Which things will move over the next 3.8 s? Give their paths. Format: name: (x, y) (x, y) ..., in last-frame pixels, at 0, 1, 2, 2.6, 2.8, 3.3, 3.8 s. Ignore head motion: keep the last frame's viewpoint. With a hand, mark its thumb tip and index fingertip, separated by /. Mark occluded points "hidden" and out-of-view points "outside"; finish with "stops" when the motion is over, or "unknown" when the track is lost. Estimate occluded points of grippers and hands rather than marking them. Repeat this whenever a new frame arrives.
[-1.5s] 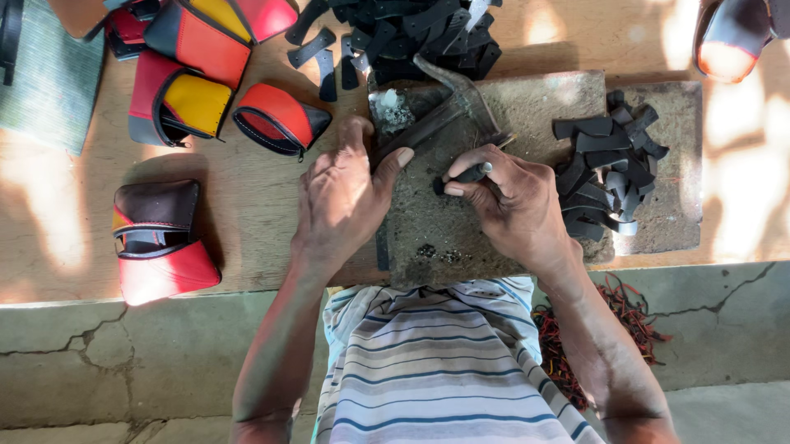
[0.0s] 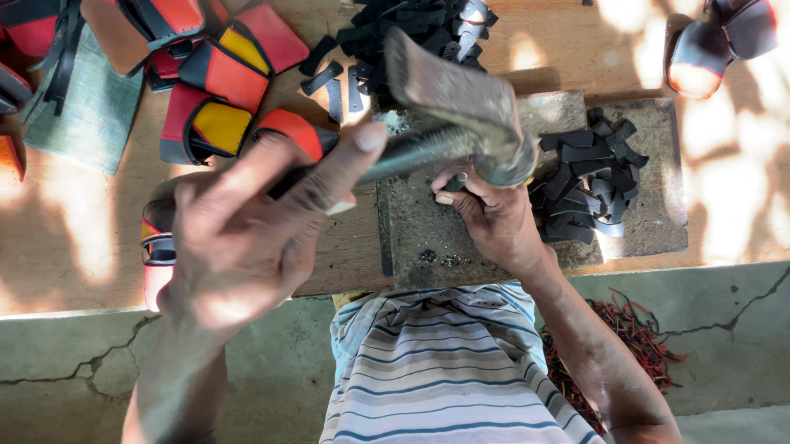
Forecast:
claw hammer: (426, 146) (380, 81) (415, 137) stops
metal hole punch: (456, 183) (446, 175) (553, 162) (534, 158) (512, 164) (469, 175) (465, 175)
small black leather strip: hidden hidden hidden (454, 193) (449, 189) (432, 192) (432, 192)
left hand: (313, 189)/(375, 148) (312, 141)/(341, 79) (445, 210)/(456, 186) (432, 205)/(456, 150) (437, 208)/(440, 134) (413, 199)/(414, 137) (317, 174)/(309, 137)
right hand: (440, 194)/(439, 181) (444, 197)/(439, 188) (531, 163)/(539, 158) (508, 163)/(517, 153) (486, 172)/(497, 157) (445, 185)/(447, 177) (445, 185)/(445, 178)

